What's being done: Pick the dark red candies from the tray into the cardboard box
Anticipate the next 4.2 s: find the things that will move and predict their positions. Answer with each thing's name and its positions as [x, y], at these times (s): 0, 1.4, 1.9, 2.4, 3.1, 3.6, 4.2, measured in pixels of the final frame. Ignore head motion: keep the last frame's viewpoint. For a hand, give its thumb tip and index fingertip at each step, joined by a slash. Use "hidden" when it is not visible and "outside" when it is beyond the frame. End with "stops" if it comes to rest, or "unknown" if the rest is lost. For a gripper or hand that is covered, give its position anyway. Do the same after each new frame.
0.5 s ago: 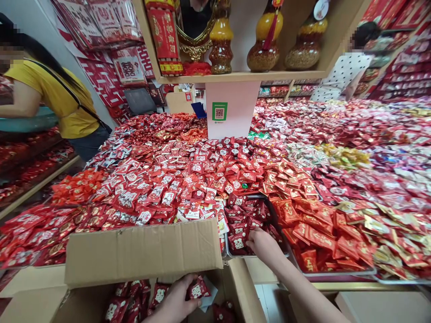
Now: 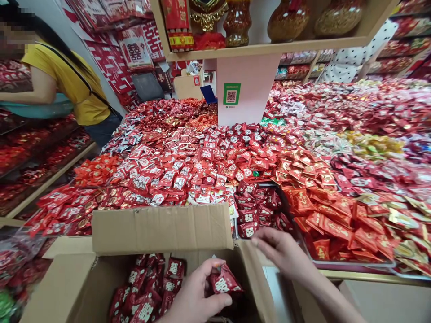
dark red candy packet: [224, 281] [248, 214] hidden hidden hidden hidden hidden
dark red candy packet: hidden hidden hidden [249, 237] [268, 230] [273, 228] [276, 223]
left hand: [227, 300]/[227, 265] [223, 288]/[227, 269] [189, 279]/[195, 270] unknown
right hand: [252, 240]/[250, 244] [256, 216]/[254, 212] [258, 215]/[254, 212] [257, 240]/[257, 244] [276, 227]/[270, 231] [280, 225]/[273, 228] [290, 229]/[289, 231]

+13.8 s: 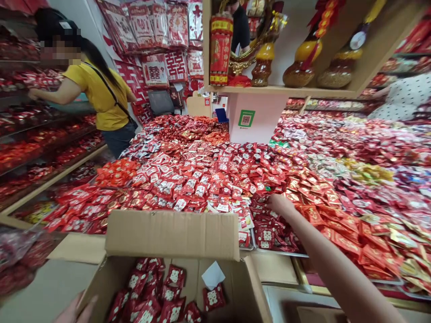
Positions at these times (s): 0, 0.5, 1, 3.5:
right hand: [268, 203]/[272, 202] [195, 309]/[189, 304] [192, 309]/[192, 291] [279, 220]/[278, 216]

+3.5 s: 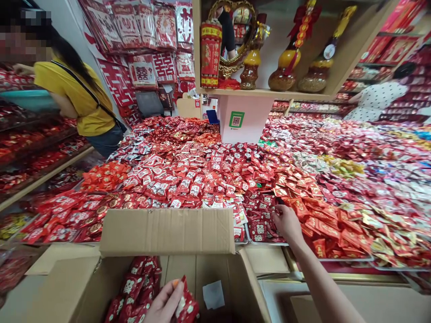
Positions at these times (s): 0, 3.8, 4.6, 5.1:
dark red candy packet: hidden [222, 269] [276, 217] [280, 202]
right hand: [272, 214]/[271, 210] [245, 255]/[237, 243] [282, 215]/[280, 217] [283, 200]/[285, 203]

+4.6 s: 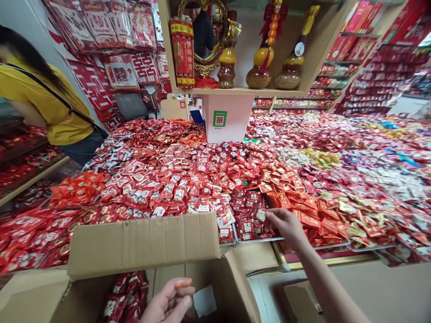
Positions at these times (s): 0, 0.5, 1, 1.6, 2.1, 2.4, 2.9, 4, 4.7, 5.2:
dark red candy packet: [260, 216] [265, 200] hidden hidden hidden hidden hidden hidden hidden hidden
dark red candy packet: hidden hidden hidden hidden hidden [156, 300] [182, 290] [202, 283] [263, 194] hidden
dark red candy packet: hidden hidden hidden hidden hidden hidden outside [177, 300] hidden hidden
right hand: [265, 214]/[264, 216] [267, 198]/[270, 200] [264, 199]/[270, 197] [228, 278]/[225, 272] [215, 308]/[210, 305] outside/[175, 284] [188, 287]/[188, 292] [200, 279]/[200, 273] [260, 192]/[261, 192] [261, 199]/[262, 198]

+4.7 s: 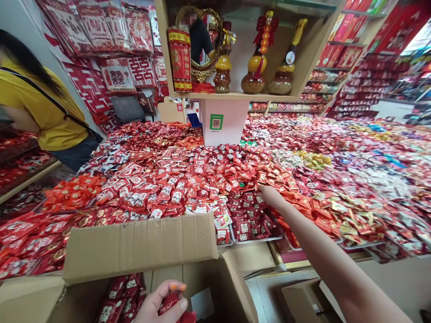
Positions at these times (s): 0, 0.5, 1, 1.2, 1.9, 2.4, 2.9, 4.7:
dark red candy packet: hidden hidden hidden [197, 293] [205, 278] [202, 286] [207, 289] hidden
dark red candy packet: hidden hidden hidden [175, 316] [185, 320] outside outside [192, 295]
right hand: [256, 193]/[258, 193] [258, 200]/[259, 199] [241, 229]/[239, 229] [199, 312]/[196, 291] [205, 282]/[205, 279] [215, 290]/[204, 285] [226, 279]/[224, 256] [249, 235]/[249, 236]

